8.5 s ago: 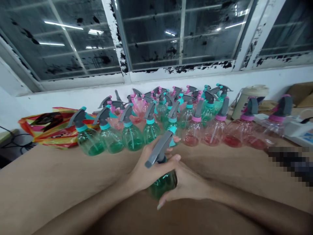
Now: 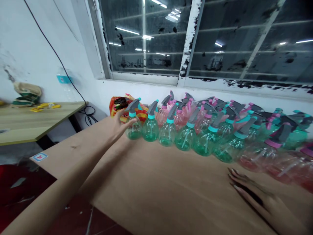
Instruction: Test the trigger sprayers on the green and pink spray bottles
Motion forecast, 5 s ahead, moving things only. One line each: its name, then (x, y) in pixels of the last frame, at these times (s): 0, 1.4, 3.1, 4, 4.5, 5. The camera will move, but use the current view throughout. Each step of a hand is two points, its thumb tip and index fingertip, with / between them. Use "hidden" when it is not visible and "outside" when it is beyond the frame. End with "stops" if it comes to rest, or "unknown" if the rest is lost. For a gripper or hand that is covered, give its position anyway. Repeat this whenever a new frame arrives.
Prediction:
green spray bottle: (151, 127) (152, 146) (226, 173) (222, 173) (225, 174) (221, 175)

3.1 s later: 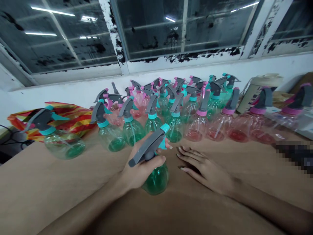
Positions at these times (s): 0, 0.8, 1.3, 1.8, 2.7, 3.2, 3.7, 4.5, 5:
left hand: (163, 156)/(168, 145) (159, 153)/(162, 131) (158, 158)/(167, 147) (159, 157)/(166, 136) (161, 160)/(166, 148) (160, 160)/(168, 143) (162, 161)/(169, 138) unknown

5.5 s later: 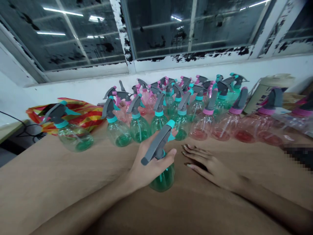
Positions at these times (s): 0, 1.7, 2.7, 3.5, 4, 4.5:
green spray bottle: (161, 169) (96, 139) (94, 133) stops
green spray bottle: (118, 130) (118, 130) (113, 155) (156, 181) (169, 168) (170, 167)
left hand: (174, 150)/(175, 135) (93, 133)/(89, 128) (81, 143)/(78, 132) (162, 158)/(164, 140) (174, 150)/(183, 140) (177, 150)/(184, 136)

